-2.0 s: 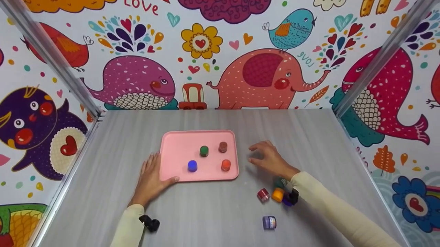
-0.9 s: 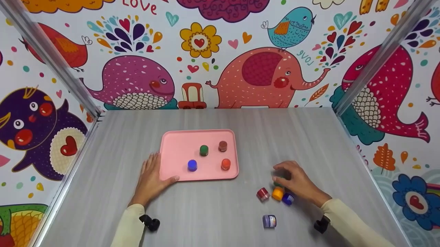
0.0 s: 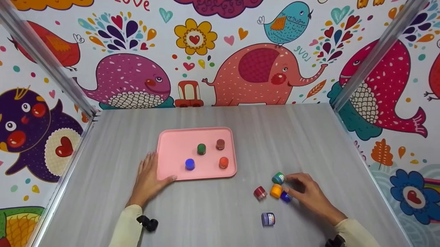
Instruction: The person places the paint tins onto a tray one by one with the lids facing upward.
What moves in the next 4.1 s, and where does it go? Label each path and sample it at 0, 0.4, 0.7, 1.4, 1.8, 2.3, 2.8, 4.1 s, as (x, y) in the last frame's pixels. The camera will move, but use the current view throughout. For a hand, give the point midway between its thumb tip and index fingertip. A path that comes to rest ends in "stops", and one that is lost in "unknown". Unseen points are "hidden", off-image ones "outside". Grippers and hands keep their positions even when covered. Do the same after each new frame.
dark blue paint tin: (285, 196) (285, 196) (287, 196) (288, 196) (289, 194) (292, 187) (293, 179) (279, 162)
right hand: (284, 187) (284, 192) (285, 194) (283, 200) (283, 198) (287, 190) (290, 182) (276, 166)

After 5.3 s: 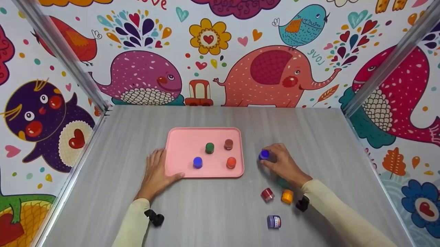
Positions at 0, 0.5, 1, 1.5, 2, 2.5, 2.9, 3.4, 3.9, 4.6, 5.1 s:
dark blue paint tin: (264, 155) (250, 151) (239, 151) (229, 152) (221, 156) (217, 159) stops
right hand: (260, 160) (247, 157) (236, 155) (227, 156) (218, 159) (215, 163) (216, 163) (228, 163) (245, 164) (269, 175) (282, 182)

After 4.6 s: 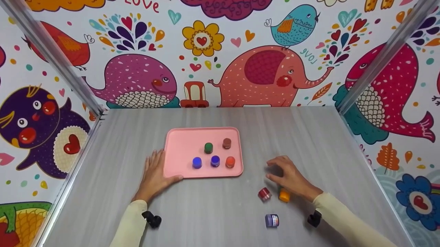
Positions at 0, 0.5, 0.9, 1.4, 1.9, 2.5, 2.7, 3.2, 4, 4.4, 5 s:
light green paint tin: (284, 178) (284, 178) (283, 180) (283, 179) (287, 173) (281, 167) (277, 164) (261, 156) (248, 145) (240, 141) (222, 137)
right hand: (266, 174) (279, 181) (282, 182) (281, 180) (285, 176) (279, 171) (274, 168) (257, 160) (245, 150) (238, 147) (220, 142)

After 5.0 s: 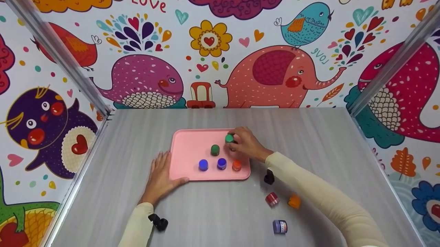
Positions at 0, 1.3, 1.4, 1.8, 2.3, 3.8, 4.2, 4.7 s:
light green paint tin: (229, 139) (218, 139) stops
right hand: (227, 144) (217, 143) (220, 142) (235, 142) (254, 149) (291, 193) (296, 200) (298, 203)

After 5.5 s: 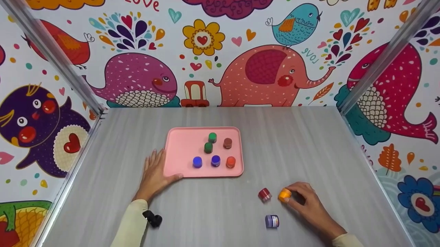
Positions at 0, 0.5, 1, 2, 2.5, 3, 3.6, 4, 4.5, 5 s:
yellow-orange paint tin: (285, 195) (282, 195) (279, 185) (246, 158) (238, 153) stops
right hand: (283, 197) (280, 197) (276, 188) (242, 161) (233, 156) (233, 157) (240, 160) (250, 164) (262, 176) (268, 189)

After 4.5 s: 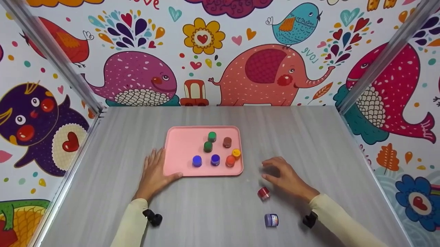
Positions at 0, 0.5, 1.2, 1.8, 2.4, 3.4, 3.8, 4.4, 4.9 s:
crimson paint tin: (264, 193) (264, 193) (262, 194) (260, 192) (261, 190) (259, 177) (255, 168) (246, 154) (234, 150)
right hand: (261, 175) (267, 188) (263, 196) (260, 197) (262, 194) (258, 180) (254, 173) (243, 160) (233, 155)

